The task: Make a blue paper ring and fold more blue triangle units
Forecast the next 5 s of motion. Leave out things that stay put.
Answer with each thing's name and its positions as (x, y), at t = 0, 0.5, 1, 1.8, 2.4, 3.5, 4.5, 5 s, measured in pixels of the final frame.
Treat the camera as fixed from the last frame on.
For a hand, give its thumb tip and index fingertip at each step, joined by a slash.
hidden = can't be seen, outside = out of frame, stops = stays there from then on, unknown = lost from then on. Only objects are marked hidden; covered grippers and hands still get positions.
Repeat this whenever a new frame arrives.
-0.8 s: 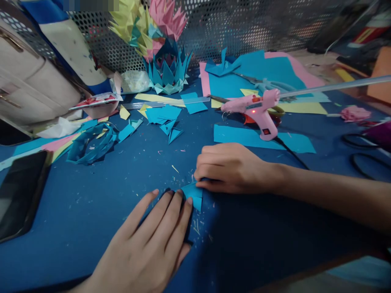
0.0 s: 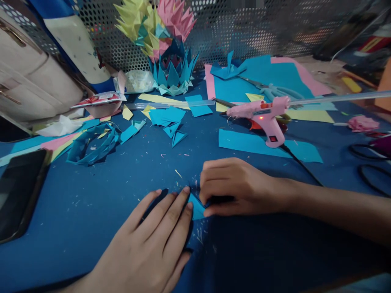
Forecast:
left hand: (193, 243)/(194, 208) (194, 249)/(195, 209) (194, 253)/(196, 210) (194, 251)/(196, 209) (195, 257)/(195, 210) (191, 250)/(194, 210) (191, 250)/(196, 211) (186, 242)/(196, 216)
right hand: (204, 214)/(206, 205) (205, 220)/(203, 204) (207, 222)/(200, 201) (208, 218)/(200, 204) (207, 217)/(198, 204) (208, 216)/(198, 205) (217, 224)/(228, 222) (210, 181)/(210, 199)

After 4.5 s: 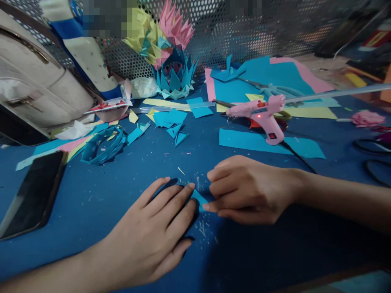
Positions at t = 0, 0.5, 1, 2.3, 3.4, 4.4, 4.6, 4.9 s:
left hand: (194, 239)/(198, 204) (189, 232)/(198, 209) (187, 230)/(202, 211) (186, 232)/(200, 210) (186, 230)/(199, 210) (185, 241)/(204, 218) (187, 244)/(205, 221) (188, 246)/(205, 220)
right hand: (217, 213)/(229, 214) (209, 174)/(210, 192) (208, 204)/(208, 201) (207, 204)/(215, 205) (206, 206)/(216, 206) (213, 215)/(220, 209) (213, 207)/(219, 208) (210, 197)/(202, 196)

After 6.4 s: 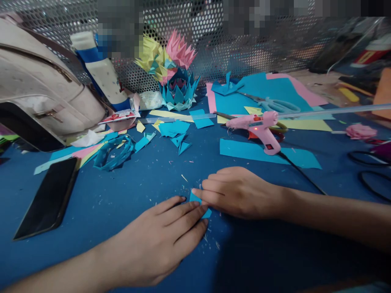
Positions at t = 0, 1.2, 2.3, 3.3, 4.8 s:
folded blue paper triangle: (199, 203) (199, 204) (200, 214) (197, 201) (195, 196)
left hand: (189, 248)/(208, 225) (189, 248)/(208, 225) (205, 200)/(206, 202) (195, 187)/(193, 191) (184, 207)/(189, 193)
right hand: (208, 196)/(202, 197) (214, 211)/(200, 202) (224, 218)/(230, 217) (211, 202)/(205, 201) (209, 193)/(211, 196)

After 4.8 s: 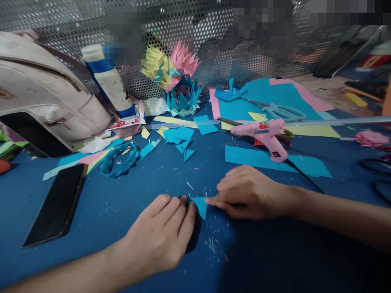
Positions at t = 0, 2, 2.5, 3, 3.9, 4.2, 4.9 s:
folded blue paper triangle: (200, 205) (242, 254) (242, 254) (242, 254) (263, 275) (228, 268) (211, 239)
right hand: (215, 204)/(218, 206) (212, 199)/(200, 206) (215, 228)/(203, 225) (247, 291)/(219, 241) (221, 216)/(217, 224) (222, 228)/(221, 227) (212, 234)/(205, 223)

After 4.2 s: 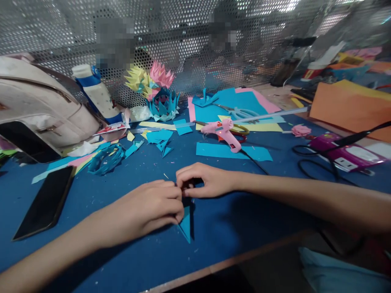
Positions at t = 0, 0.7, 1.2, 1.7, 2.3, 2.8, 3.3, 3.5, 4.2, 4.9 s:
folded blue paper triangle: (185, 223) (177, 209) stops
left hand: (180, 217)/(178, 226) (166, 203)/(169, 209) (157, 221)/(172, 212) (169, 235)/(181, 218) (175, 239)/(187, 217) (172, 240)/(186, 218) (168, 235)/(184, 217) stops
right hand: (182, 196)/(183, 197) (178, 204)/(175, 199) (176, 205)/(174, 201) (182, 201)/(184, 204) (185, 212)/(183, 202) (181, 204)/(181, 202) (177, 202)/(181, 201) stops

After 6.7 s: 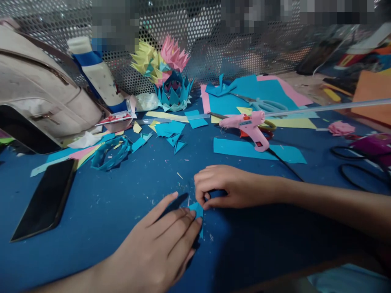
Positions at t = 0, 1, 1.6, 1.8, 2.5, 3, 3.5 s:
left hand: (196, 244)/(205, 223) (199, 248)/(206, 222) (195, 254)/(205, 234) (193, 254)/(205, 238) (197, 259)/(206, 227) (200, 274)/(207, 231) outside/(204, 237)
right hand: (201, 209)/(205, 208) (196, 208)/(201, 207) (197, 208)/(201, 206) (197, 208)/(201, 207) (202, 201)/(201, 203) (201, 191)/(199, 196) (203, 215)/(200, 211)

